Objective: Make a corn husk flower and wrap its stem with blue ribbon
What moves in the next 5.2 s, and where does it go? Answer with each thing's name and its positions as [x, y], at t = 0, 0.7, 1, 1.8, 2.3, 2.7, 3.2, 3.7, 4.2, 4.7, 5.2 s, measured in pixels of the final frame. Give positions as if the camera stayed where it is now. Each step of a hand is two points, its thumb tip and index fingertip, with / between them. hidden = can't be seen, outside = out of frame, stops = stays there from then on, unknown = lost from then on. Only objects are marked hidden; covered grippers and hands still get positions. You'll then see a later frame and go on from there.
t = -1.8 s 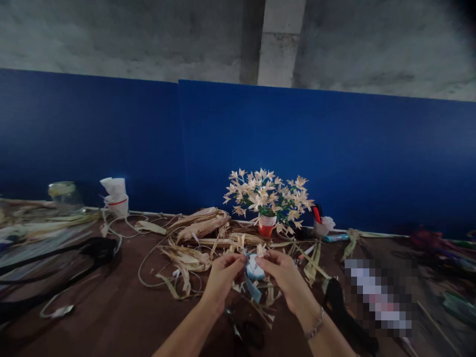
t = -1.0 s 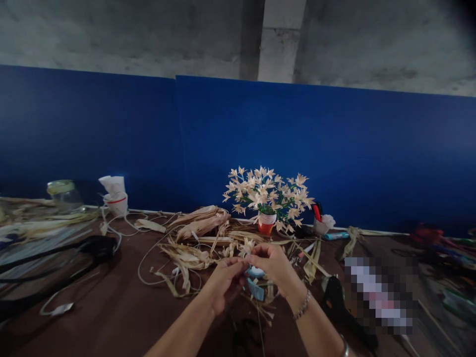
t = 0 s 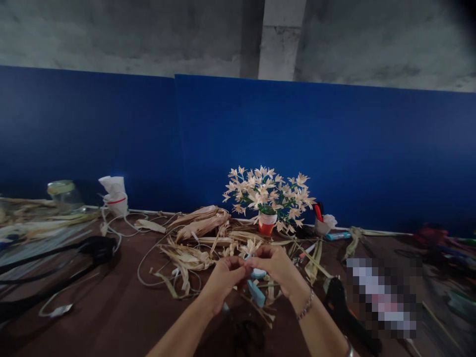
left hand: [253, 264]/[250, 272] [251, 266]/[247, 275] [252, 278]/[247, 279] [252, 269]/[247, 275] [253, 270]/[247, 277] [250, 272]/[245, 274] [248, 271]/[250, 279] [252, 276]/[251, 279] [250, 273]/[247, 276] [253, 274]/[247, 281] [255, 277]/[247, 282]
right hand: [247, 261]/[253, 262] [246, 259]/[252, 263] [255, 269]/[252, 270] [250, 262]/[253, 266] [250, 261]/[253, 265] [249, 263]/[252, 267] [251, 265]/[252, 269] [251, 267]/[253, 270] [251, 265]/[249, 268] [247, 267]/[254, 269] [246, 269]/[255, 270]

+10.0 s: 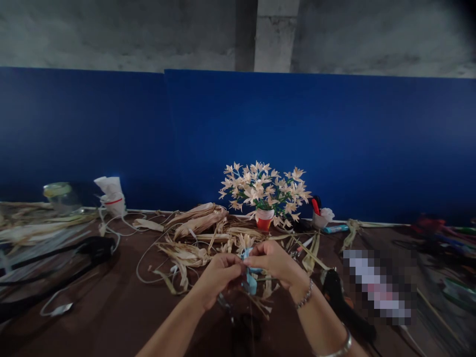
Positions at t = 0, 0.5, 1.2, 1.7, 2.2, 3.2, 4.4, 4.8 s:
corn husk flower on wire stem: [245, 248] [246, 246] [246, 246] [249, 244] [252, 242] [251, 261] [251, 266] [251, 265]
light blue ribbon strip: [250, 281] [250, 279] [246, 282] [248, 277] [246, 256] [242, 281] [242, 286] [244, 289]
left hand: [249, 266]/[244, 275] [248, 268]/[241, 272] [247, 264]/[247, 275] [249, 265]/[243, 272] [243, 258]/[244, 256] [250, 260]/[252, 265] [250, 258]/[247, 263] [250, 260]/[245, 263]
right hand: [245, 262]/[250, 265] [248, 262]/[249, 264] [246, 259]/[250, 262] [245, 258]/[251, 263] [243, 248]/[247, 256] [259, 261]/[254, 263] [258, 263]/[251, 262] [257, 265]/[250, 262]

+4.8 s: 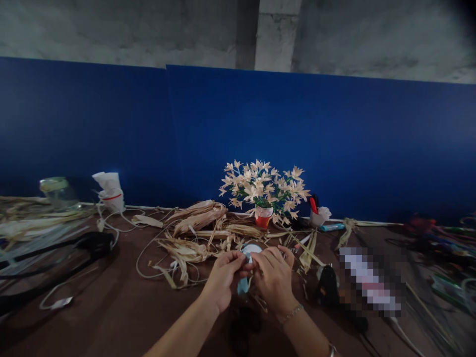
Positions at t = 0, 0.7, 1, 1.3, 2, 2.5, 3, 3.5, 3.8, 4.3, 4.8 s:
corn husk flower on wire stem: [250, 261] [252, 264] [251, 262] [248, 260] [248, 260] [247, 262] [234, 265] [230, 262] [238, 269] [244, 277] [240, 264]
light blue ribbon strip: [243, 284] [249, 263] [248, 262] [247, 261] [246, 260] [244, 262] [229, 255] [223, 254] [231, 259] [239, 265] [238, 261]
left hand: [249, 256]/[244, 259] [250, 262]/[249, 263] [247, 258]/[247, 262] [246, 257]/[248, 257] [247, 259]/[248, 259] [246, 260]/[247, 262] [223, 245]/[221, 248] [216, 244]/[215, 246] [226, 249]/[224, 251] [237, 256]/[233, 260] [241, 252]/[238, 258]
right hand: [256, 261]/[249, 258] [249, 266]/[251, 273] [250, 266]/[250, 264] [253, 261]/[250, 266] [250, 263]/[248, 269] [249, 264]/[247, 270] [257, 247]/[252, 249] [242, 252]/[241, 252] [251, 242]/[248, 243] [246, 264]/[243, 264] [243, 264]/[239, 258]

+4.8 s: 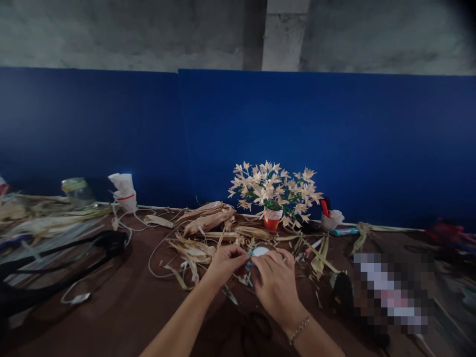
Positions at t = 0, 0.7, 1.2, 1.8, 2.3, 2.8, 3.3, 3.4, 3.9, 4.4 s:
corn husk flower on wire stem: [251, 268] [259, 278] [254, 267] [269, 295] [257, 271] [257, 271] [257, 271] [258, 271] [269, 292] [257, 270]
light blue ribbon strip: [249, 265] [253, 269] [253, 265] [256, 269] [255, 266] [256, 266] [256, 266] [257, 267] [259, 271] [256, 267]
left hand: [252, 256]/[249, 262] [253, 265]/[253, 266] [255, 260]/[251, 260] [256, 272]/[254, 272] [255, 264]/[255, 263] [257, 261]/[253, 263] [258, 262]/[254, 266] [258, 260]/[254, 265] [256, 266]/[255, 268] [257, 262]/[255, 262]
right hand: [254, 268]/[250, 261] [257, 268]/[253, 272] [260, 264]/[255, 267] [258, 277]/[256, 282] [262, 266]/[257, 271] [263, 265]/[257, 267] [259, 270]/[257, 268] [262, 266]/[257, 267] [257, 274]/[257, 279] [263, 265]/[258, 271]

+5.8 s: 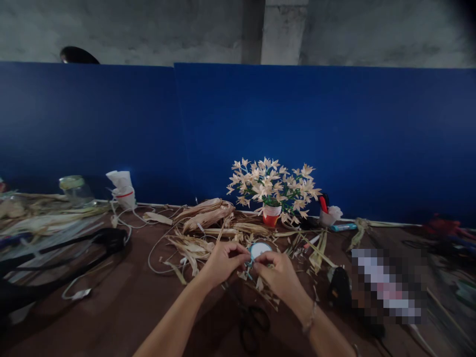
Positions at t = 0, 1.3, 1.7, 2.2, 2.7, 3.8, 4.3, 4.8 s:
corn husk flower on wire stem: [257, 277] [255, 261] [273, 292] [254, 264] [270, 288] [256, 278] [236, 236] [240, 237]
light blue ribbon strip: [250, 266] [252, 255] [258, 269] [252, 256] [254, 266] [248, 266] [227, 234] [230, 235]
left hand: [253, 256]/[251, 259] [252, 257]/[252, 258] [254, 265]/[253, 266] [252, 257]/[252, 258] [255, 263]/[253, 264] [242, 251]/[240, 254] [217, 230]/[216, 230] [220, 231]/[219, 231]
right hand: [256, 264]/[256, 269] [260, 261]/[256, 265] [256, 274]/[258, 280] [260, 263]/[255, 268] [257, 268]/[256, 274] [278, 249]/[273, 253] [260, 259]/[255, 262] [257, 258]/[260, 262]

